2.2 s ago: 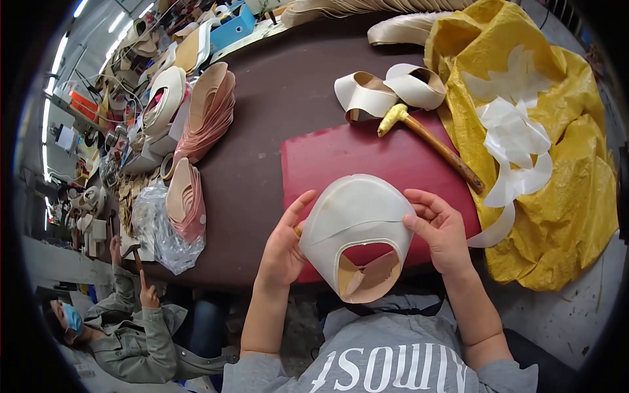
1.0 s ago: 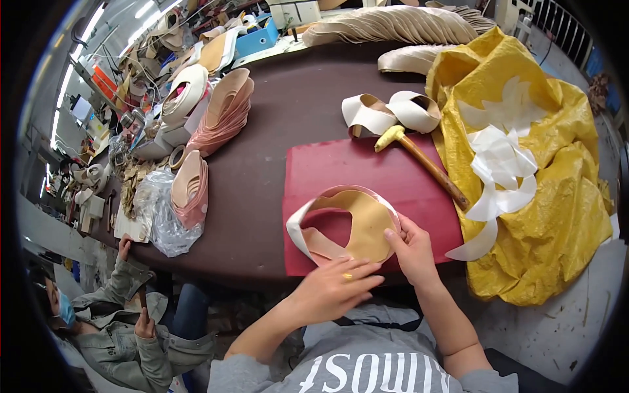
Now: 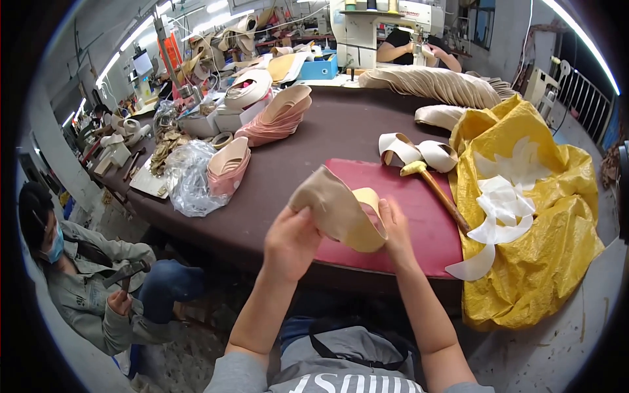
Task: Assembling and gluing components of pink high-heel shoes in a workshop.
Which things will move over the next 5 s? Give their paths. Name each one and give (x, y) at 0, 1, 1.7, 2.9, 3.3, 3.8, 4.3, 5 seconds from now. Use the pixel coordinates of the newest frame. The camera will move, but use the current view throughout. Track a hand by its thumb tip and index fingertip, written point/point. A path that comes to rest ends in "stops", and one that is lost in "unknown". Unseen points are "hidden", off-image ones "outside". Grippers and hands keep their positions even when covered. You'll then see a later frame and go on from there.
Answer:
pink shoe upper with beige lining: (339, 211) (337, 192) (339, 197) (342, 187) (355, 178) (357, 192) stops
left hand: (288, 199)/(309, 185) (318, 172)/(324, 160) (354, 240)/(357, 219) (339, 210)/(346, 198) (355, 190)/(360, 185) (353, 208)/(354, 206) (356, 202)/(356, 200) (369, 225)/(369, 212)
right hand: (377, 207)/(369, 213) (368, 168)/(359, 177) (374, 195)/(371, 197) (351, 209)/(357, 198) (381, 191)/(380, 187) (377, 209)/(377, 209) (373, 202)/(375, 203) (379, 199)/(382, 201)

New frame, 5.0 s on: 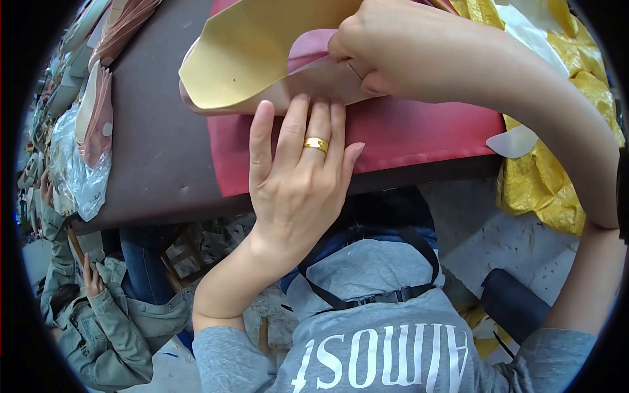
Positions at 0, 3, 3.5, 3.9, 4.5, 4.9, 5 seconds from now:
pink shoe upper with beige lining: (275, 54) (308, 29) (289, 72) (291, 64) (307, 78) (327, 54) (340, 60)
left hand: (348, 149)/(335, 113) (339, 138)/(342, 117) (301, 178)/(313, 142) (323, 160)/(338, 126) (312, 175)/(322, 136) (330, 171)/(337, 131) (337, 175)/(341, 133)
right hand: (353, 66)/(362, 68) (417, 90)/(409, 82) (366, 84)/(359, 70) (399, 100)/(402, 86) (381, 97)/(390, 89) (405, 79)/(418, 75) (409, 75)/(420, 72)

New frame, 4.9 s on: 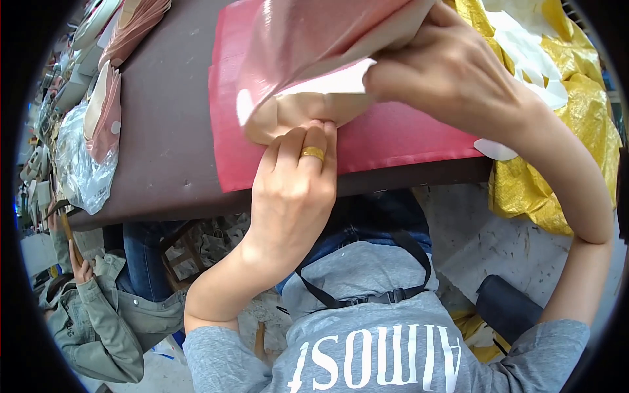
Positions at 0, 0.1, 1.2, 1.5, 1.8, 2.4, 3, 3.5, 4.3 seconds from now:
pink shoe upper with beige lining: (314, 59) (326, 63) (356, 52) (374, 58) (365, 59) (280, 102) (358, 77) (341, 49) (325, 62)
left hand: (319, 161)/(324, 125) (325, 165)/(328, 127) (369, 144)/(366, 106) (384, 137)/(381, 101) (400, 129)/(400, 91) (363, 230)/(378, 185) (311, 79)/(300, 86) (269, 60)/(272, 48) (260, 92)/(267, 47)
right hand: (379, 77)/(389, 73) (384, 74)/(392, 70) (421, 78)/(425, 74) (420, 64)/(426, 58) (413, 72)/(418, 59) (378, 82)/(367, 72) (410, 70)/(410, 62) (388, 28)/outside (359, 44)/(339, 25)

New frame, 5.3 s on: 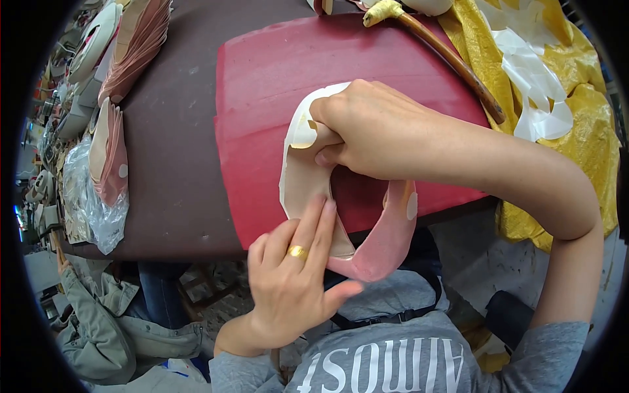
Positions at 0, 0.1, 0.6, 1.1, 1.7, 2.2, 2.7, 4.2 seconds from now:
pink shoe upper with beige lining: (344, 187) (340, 187) (348, 189) (348, 182) (361, 174) (370, 170) (365, 184) (370, 185)
left hand: (369, 274)/(332, 218) (376, 259)/(328, 204) (375, 248)/(325, 189) (363, 231)/(326, 173) (373, 205)/(347, 151) (375, 203)/(355, 147) (371, 210)/(363, 164) (342, 172)/(352, 138)
right hand: (335, 157)/(344, 143) (333, 159)/(343, 145) (352, 144)/(355, 133) (364, 132)/(370, 120) (378, 116)/(390, 109) (392, 117)/(406, 113) (396, 134)/(405, 131) (411, 152)/(386, 118)

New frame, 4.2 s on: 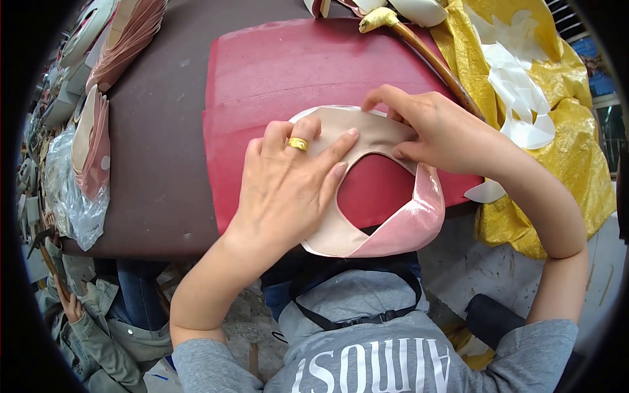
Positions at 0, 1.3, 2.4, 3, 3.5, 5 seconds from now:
pink shoe upper with beige lining: (366, 182) (338, 131) (323, 156) (332, 142) (328, 137) (299, 100)
left hand: (338, 167)/(350, 134) (272, 200)/(285, 193) (241, 201)/(270, 180) (274, 206)/(306, 180) (288, 203)/(309, 181) (135, 133)/(176, 92)
right hand: (406, 151)/(384, 116) (349, 172)/(333, 159) (392, 194)/(372, 179) (363, 162)/(376, 144) (349, 248)/(349, 171) (496, 183)/(545, 47)

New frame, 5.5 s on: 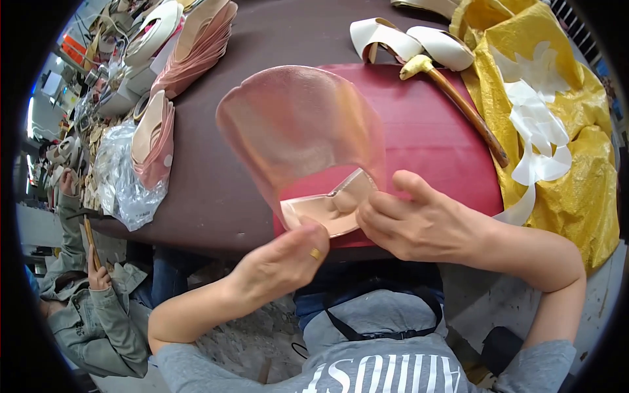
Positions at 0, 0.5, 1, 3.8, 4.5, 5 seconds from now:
pink shoe upper with beige lining: (307, 147) (281, 163) (295, 139) (232, 197) (245, 195) (267, 183)
left hand: (304, 237)/(326, 220) (294, 231)/(309, 204) (282, 220)/(298, 198) (266, 263)/(266, 244) (276, 258)/(266, 234) (270, 246)/(267, 226)
right hand: (387, 213)/(374, 207) (356, 198)/(347, 191) (349, 210)/(335, 192) (258, 228)/(257, 223) (290, 244)/(282, 237) (324, 236)/(308, 226)

